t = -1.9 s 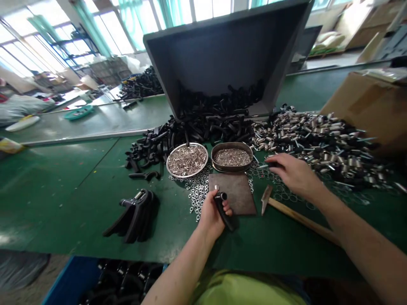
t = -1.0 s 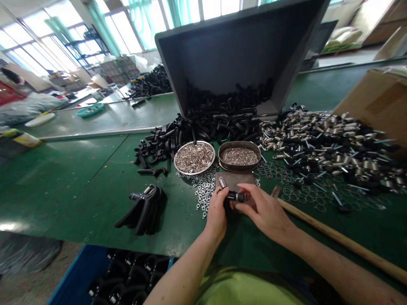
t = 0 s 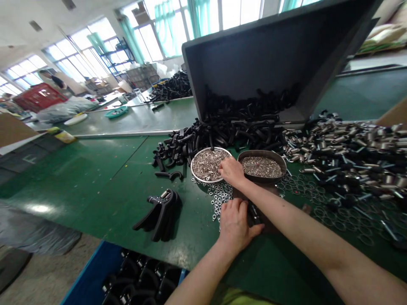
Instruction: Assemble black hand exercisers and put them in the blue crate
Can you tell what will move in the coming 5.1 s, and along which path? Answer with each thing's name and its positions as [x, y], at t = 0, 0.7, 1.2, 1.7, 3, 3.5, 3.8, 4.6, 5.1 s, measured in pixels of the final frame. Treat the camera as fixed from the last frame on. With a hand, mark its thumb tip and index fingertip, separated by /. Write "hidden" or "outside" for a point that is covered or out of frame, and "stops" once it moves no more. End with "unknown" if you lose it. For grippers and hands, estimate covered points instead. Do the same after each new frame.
black exerciser handle with spring: [252, 213] [251, 214] [251, 212] [251, 212] [255, 214] [242, 212] [247, 216] [250, 216] [258, 217]
black adjustment knob with screw: [257, 219] [256, 219] [257, 219] [256, 220] [258, 222] [246, 208] [239, 200] [253, 215] [262, 225]
wooden-handled hammer: [307, 210] [307, 210] [307, 210] [307, 210] [307, 210] [307, 210] [307, 210] [307, 210] [314, 215]
left hand: [261, 226]/[249, 205] [261, 227]/[250, 205] [262, 228]/[250, 206] [260, 227]/[249, 207] [259, 228]/[255, 203] [238, 196]/[242, 196] [237, 196]/[246, 201] [249, 202]/[252, 198] [265, 232]/[260, 207]
right hand: [219, 168]/[221, 170] [217, 170]/[218, 172] [217, 169]/[217, 169] [256, 198]/[250, 199] [265, 165]/[264, 164] [270, 187]/[271, 184] [256, 204]/[259, 203] [259, 205]/[261, 199] [277, 212]/[276, 209]

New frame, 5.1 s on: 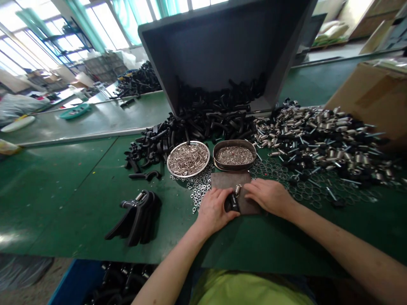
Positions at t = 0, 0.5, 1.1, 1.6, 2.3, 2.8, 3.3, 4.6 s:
black exerciser handle with spring: [232, 202] [232, 200] [232, 201] [232, 198] [232, 198] [242, 200] [249, 211] [243, 233]
black adjustment knob with screw: [236, 208] [236, 207] [236, 208] [236, 207] [236, 207] [257, 207] hidden [261, 222]
wooden-handled hammer: [275, 192] [281, 195] [253, 195] [276, 186] [260, 194] [309, 239] stops
black hooked exerciser handle: [145, 176] [145, 176] [145, 176] [145, 176] [145, 176] [145, 176] [150, 176] [221, 204]
left hand: [239, 214]/[234, 192] [238, 213]/[229, 194] [238, 213]/[229, 194] [239, 213]/[228, 194] [239, 213]/[228, 194] [254, 216]/[240, 195] [143, 180]/[148, 175] [252, 224]/[236, 206]
right hand: [248, 194]/[247, 192] [287, 201]/[279, 197] [261, 199]/[251, 191] [280, 192]/[267, 176] [269, 200]/[262, 190] [251, 202]/[248, 190] [243, 194]/[244, 195] [243, 208]/[240, 215]

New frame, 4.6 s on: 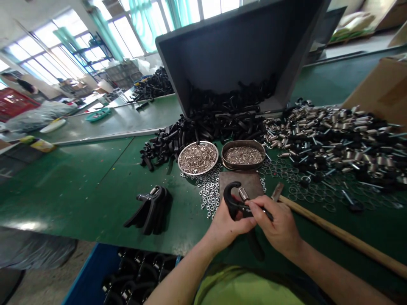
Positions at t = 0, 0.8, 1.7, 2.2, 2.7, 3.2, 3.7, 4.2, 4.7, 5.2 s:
black exerciser handle with spring: [251, 229] [236, 215] [242, 213] [246, 195] [239, 207] stops
black adjustment knob with screw: [268, 216] [251, 202] hidden hidden hidden hidden hidden [247, 194] [247, 196] [247, 198]
black hooked exerciser handle: [229, 200] [218, 199] [226, 208] [231, 190] [223, 202] [223, 202] [223, 202] [223, 202] [227, 188] [228, 187]
left hand: [258, 218]/[243, 201] [240, 209]/[225, 186] [244, 226]/[229, 190] [243, 201]/[234, 175] [199, 164]/[200, 165] [201, 163]/[201, 164] [194, 159]/[196, 160] [225, 189]/[225, 190] [230, 189]/[229, 191] [232, 192]/[231, 193]
right hand: [250, 203]/[247, 209] [243, 200]/[242, 198] [234, 203]/[238, 204] [234, 186]/[243, 188] [203, 160]/[204, 159] [204, 158]/[204, 159] [204, 163]/[205, 163] [230, 168]/[228, 169] [233, 175]/[228, 176] [240, 179]/[233, 175]

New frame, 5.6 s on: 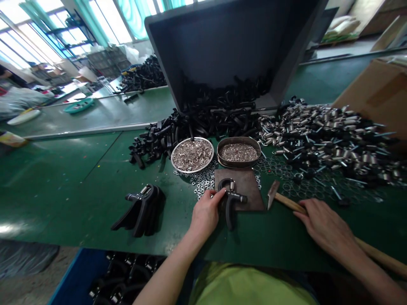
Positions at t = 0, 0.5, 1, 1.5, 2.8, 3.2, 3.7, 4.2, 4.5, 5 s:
black exerciser handle with spring: [230, 208] [206, 203] [226, 211] [229, 212] [237, 204] stops
black adjustment knob with screw: [244, 199] [220, 186] [242, 204] [244, 204] hidden hidden hidden hidden hidden hidden
wooden-handled hammer: [299, 209] [255, 192] [259, 183] [252, 195] [371, 232] [371, 232] [371, 232] [371, 232] [371, 232] [302, 200]
black hooked exerciser handle: [220, 188] [219, 189] [218, 191] [218, 195] [221, 198] [221, 198] [221, 198] [221, 198] [224, 197] [219, 202]
left hand: [216, 202]/[225, 190] [217, 203]/[220, 194] [211, 206]/[223, 193] [215, 204]/[219, 191] [230, 162]/[231, 161] [236, 158]/[235, 156] [236, 150]/[235, 151] [225, 173]/[218, 176] [236, 190]/[231, 189] [238, 192]/[231, 188]
right hand: [296, 210]/[300, 209] [260, 193]/[249, 185] [266, 188]/[254, 176] [257, 203]/[243, 186] [246, 154]/[246, 155] [248, 152]/[243, 150] [237, 175]/[236, 176] [236, 176]/[235, 177] [243, 177]/[239, 175] [295, 199]/[298, 196]

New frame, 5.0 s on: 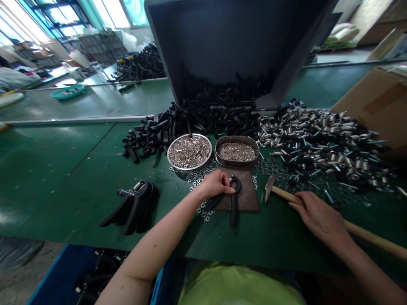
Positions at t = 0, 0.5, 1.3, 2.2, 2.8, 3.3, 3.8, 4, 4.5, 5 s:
black exerciser handle with spring: [234, 204] [234, 204] [233, 204] [127, 210] stops
black adjustment knob with screw: hidden hidden [213, 184] [159, 187] [119, 189] stops
wooden-handled hammer: [299, 202] [253, 175] [249, 196] [282, 205] [298, 209] stops
black hooked exerciser handle: [215, 201] [216, 199] [219, 196] [115, 202] [111, 210] stops
black exerciser handle: hidden hidden hidden hidden [254, 125] [240, 167] [178, 181] [184, 176] [186, 176] [204, 198]
silver coil spring: hidden hidden hidden hidden hidden hidden [276, 144] [276, 156] [260, 182] [240, 201]
right hand: [290, 200]/[292, 198] [260, 182]/[251, 171] [261, 202]/[250, 190] unknown

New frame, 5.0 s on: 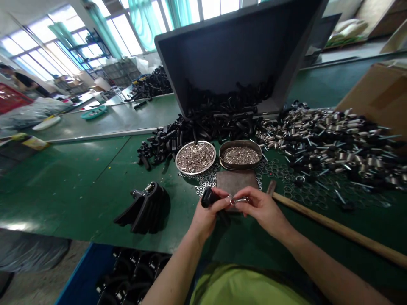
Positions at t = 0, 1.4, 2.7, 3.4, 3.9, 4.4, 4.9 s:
black exerciser handle: [208, 198] [236, 215] [242, 208] [236, 201] [225, 202] [225, 197] [225, 195]
silver coil spring: [240, 200] [243, 199] [244, 187] [239, 187] [216, 182] [220, 179] [219, 178]
black adjustment knob with screw: hidden hidden hidden hidden [274, 147] [236, 191] [237, 192]
left hand: [231, 200]/[226, 195] [250, 217]/[245, 216] [243, 189]/[250, 207] [243, 190]/[244, 203] [221, 181]/[227, 190] [224, 186]/[226, 188] [224, 185]/[226, 188]
right hand: [234, 204]/[234, 199] [260, 180]/[257, 181] [247, 193]/[245, 197] [266, 155]/[262, 154] [272, 153]/[267, 148] [237, 191]/[230, 190] [237, 187]/[231, 186]

